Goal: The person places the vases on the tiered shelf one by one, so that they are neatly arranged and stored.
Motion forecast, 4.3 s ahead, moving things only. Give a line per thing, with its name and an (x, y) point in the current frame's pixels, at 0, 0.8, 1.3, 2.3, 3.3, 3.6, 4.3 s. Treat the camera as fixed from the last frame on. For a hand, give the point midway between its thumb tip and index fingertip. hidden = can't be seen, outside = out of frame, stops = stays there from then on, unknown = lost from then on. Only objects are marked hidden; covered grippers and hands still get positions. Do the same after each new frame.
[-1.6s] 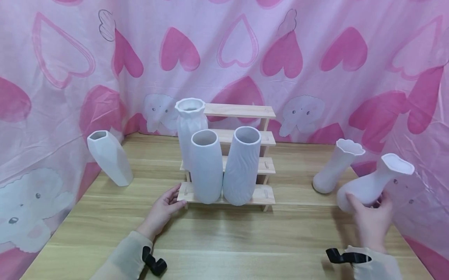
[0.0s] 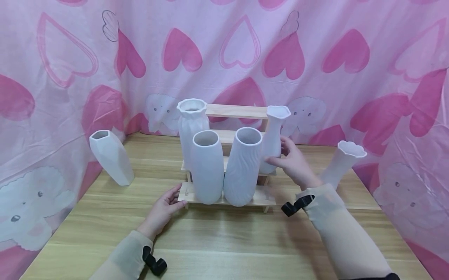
right hand: (270, 146) (264, 145) (261, 145) (260, 146) (282, 149) (307, 155) (353, 174)

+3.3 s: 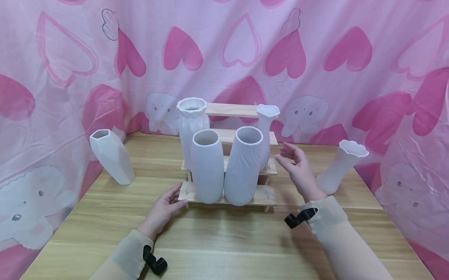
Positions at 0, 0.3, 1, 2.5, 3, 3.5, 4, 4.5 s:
tall white vase with flared scalloped rim: (340, 166) (340, 166) (340, 166) (339, 167) (339, 167) (339, 161) (326, 134) (303, 106)
right hand: (283, 149) (308, 155) (354, 173) (341, 168) (339, 168) (339, 161) (326, 133) (301, 107)

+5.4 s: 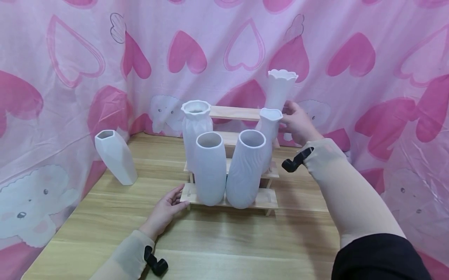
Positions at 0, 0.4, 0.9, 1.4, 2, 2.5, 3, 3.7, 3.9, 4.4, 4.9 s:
tall white vase with flared scalloped rim: (275, 104) (271, 104) (266, 105) stops
right hand: (276, 106) (273, 107) (269, 108) (263, 107) (265, 108) (267, 107) (280, 110) (288, 169) (281, 185) (272, 199) (272, 200)

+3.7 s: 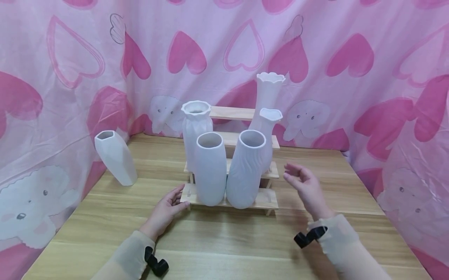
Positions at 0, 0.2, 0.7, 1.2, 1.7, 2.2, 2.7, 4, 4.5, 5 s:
white faceted geometric vase: (116, 158) (116, 158) (116, 158) (116, 158) (116, 158) (116, 158) (116, 156) (116, 156) (131, 130) (156, 107)
left hand: (187, 195) (187, 195) (187, 195) (187, 195) (155, 177) (107, 161) (112, 155) (114, 153) (129, 128) (157, 107)
right hand: (287, 169) (281, 185) (272, 199) stops

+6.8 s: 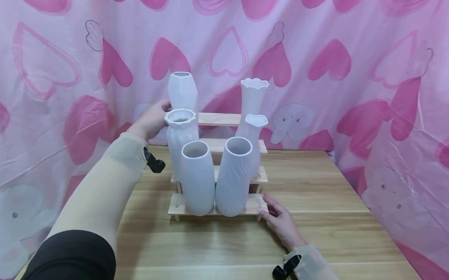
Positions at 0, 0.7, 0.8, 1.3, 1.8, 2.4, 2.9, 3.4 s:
left hand: (183, 109) (190, 111) (191, 111) (188, 111) (186, 112) (177, 113) (158, 122) (148, 150)

